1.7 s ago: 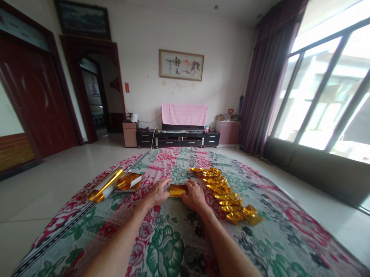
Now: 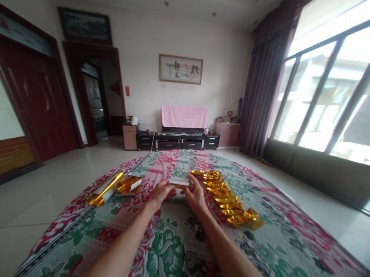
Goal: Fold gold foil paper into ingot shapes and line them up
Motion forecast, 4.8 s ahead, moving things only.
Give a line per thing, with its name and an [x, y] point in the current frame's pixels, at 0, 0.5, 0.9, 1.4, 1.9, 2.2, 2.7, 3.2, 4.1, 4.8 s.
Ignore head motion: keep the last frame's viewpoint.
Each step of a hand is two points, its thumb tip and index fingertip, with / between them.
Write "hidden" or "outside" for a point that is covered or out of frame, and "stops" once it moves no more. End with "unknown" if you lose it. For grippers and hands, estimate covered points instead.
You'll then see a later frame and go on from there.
gold foil paper sheet: [179, 183] [176, 186] [178, 188] [179, 194] [179, 196] [180, 193] [180, 189] stops
left hand: [176, 184]/[177, 183] [174, 184]/[176, 181] [174, 184]/[174, 178] [173, 190]/[177, 191] [174, 193]/[177, 197] [175, 190]/[178, 187] [177, 186]/[173, 180] [177, 185]/[175, 185] [177, 183]/[178, 183] [176, 184]/[178, 185]
right hand: [184, 185]/[187, 175] [183, 185]/[184, 180] [186, 184]/[182, 185] [188, 190]/[184, 190] [187, 192]/[185, 193] [188, 189]/[185, 190] [188, 184]/[185, 183] [187, 184]/[184, 184] [186, 184]/[183, 186] [187, 182]/[184, 182]

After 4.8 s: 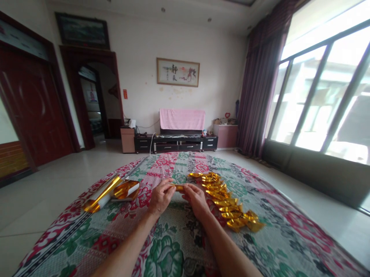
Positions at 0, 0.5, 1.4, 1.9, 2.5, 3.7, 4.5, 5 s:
gold foil paper sheet: [179, 190] [179, 187] [179, 190] [179, 187] [179, 188] [178, 197] stops
left hand: [174, 187]/[176, 189] [174, 186]/[176, 188] [174, 187]/[176, 190] [174, 185]/[172, 181] [173, 186]/[172, 180] [172, 195]/[176, 196] [171, 196]/[175, 196] [168, 197]/[175, 195]
right hand: [186, 186]/[182, 186] [185, 185]/[186, 180] [185, 187]/[185, 183] [186, 187]/[186, 184] [186, 187]/[185, 184] [186, 194]/[183, 192] [184, 194]/[182, 197] [184, 195]/[182, 198]

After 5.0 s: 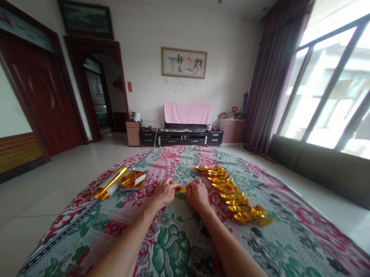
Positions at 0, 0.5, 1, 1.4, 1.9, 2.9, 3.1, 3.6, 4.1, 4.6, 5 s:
gold foil paper sheet: [182, 190] [183, 189] [182, 190] [182, 190] [184, 190] [183, 190] [181, 190] [182, 190] [182, 185] [184, 181] [184, 182]
left hand: [174, 189]/[181, 187] [179, 187]/[180, 187] [178, 189]/[181, 188] [178, 189]/[181, 188] [178, 189]/[181, 188] [176, 189]/[179, 188] [173, 190]/[177, 183] [171, 190]/[179, 186] [173, 192]/[180, 182] [180, 185]/[181, 175] [181, 183]/[183, 177]
right hand: [190, 187]/[188, 190] [190, 187]/[188, 189] [188, 187]/[188, 189] [188, 189]/[188, 190] [193, 189]/[187, 190] [191, 189]/[188, 189] [191, 189]/[188, 188] [191, 190]/[187, 187] [193, 186]/[189, 185] [194, 181]/[190, 181] [193, 182]/[190, 181]

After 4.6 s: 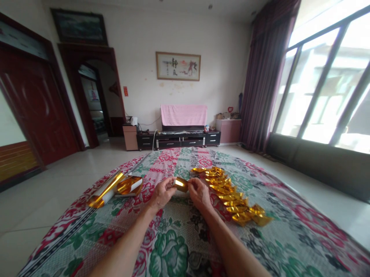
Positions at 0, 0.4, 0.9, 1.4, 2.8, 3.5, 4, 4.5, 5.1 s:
left hand: [177, 188]/[178, 178] [178, 187]/[180, 180] [177, 186]/[177, 176] [175, 184]/[175, 175] [172, 181]/[172, 178] [173, 184]/[175, 178] [178, 189]/[180, 185] stops
right hand: [191, 184]/[188, 184] [190, 184]/[188, 184] [188, 185]/[184, 186] [185, 187]/[182, 191] [191, 180]/[186, 182] [188, 182]/[188, 176] [187, 183]/[186, 178] [186, 185]/[185, 180] [184, 184]/[184, 184]

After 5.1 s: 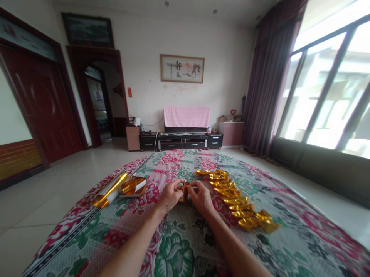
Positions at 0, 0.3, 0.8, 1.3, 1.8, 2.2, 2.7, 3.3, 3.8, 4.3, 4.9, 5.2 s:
left hand: [183, 192]/[185, 181] [183, 192]/[185, 179] [186, 194]/[187, 178] [182, 190]/[183, 180] [179, 186]/[180, 183] [179, 188]/[180, 188] [179, 193]/[183, 190] [180, 191]/[184, 189] [179, 192]/[184, 186] [180, 198]/[182, 198] [178, 197]/[180, 200] [179, 196]/[182, 197]
right hand: [189, 186]/[189, 187] [186, 187]/[186, 189] [188, 189]/[185, 188] [188, 197]/[182, 187] [186, 192]/[186, 184] [193, 190]/[188, 185] [195, 190]/[191, 185] [190, 200]/[184, 195] [188, 199]/[182, 199] [188, 198]/[183, 198] [192, 197]/[189, 199] [193, 196]/[190, 200]

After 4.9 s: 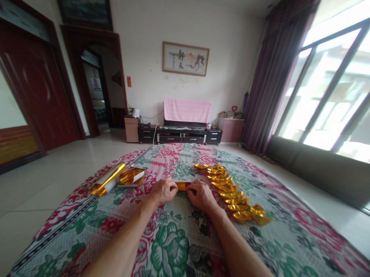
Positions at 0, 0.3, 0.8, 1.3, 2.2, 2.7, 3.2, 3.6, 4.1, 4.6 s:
gold foil paper sheet: [182, 185] [183, 185] [183, 185] [183, 185] [183, 185] [183, 185] [183, 186] [183, 185] [182, 183] [183, 175]
left hand: [176, 189]/[177, 192] [177, 188]/[180, 189] [176, 186]/[177, 190] [177, 183]/[174, 191] [177, 184]/[173, 185] [177, 184]/[173, 179] [177, 184]/[175, 181] [177, 184]/[174, 182] [176, 181]/[174, 183] [179, 173]/[177, 174]
right hand: [190, 190]/[186, 192] [190, 189]/[187, 193] [192, 186]/[191, 192] [192, 185]/[193, 191] [191, 184]/[192, 190] [191, 185]/[192, 190] [191, 186]/[191, 184] [190, 186]/[190, 184] [190, 183]/[188, 183] [189, 176]/[188, 176]

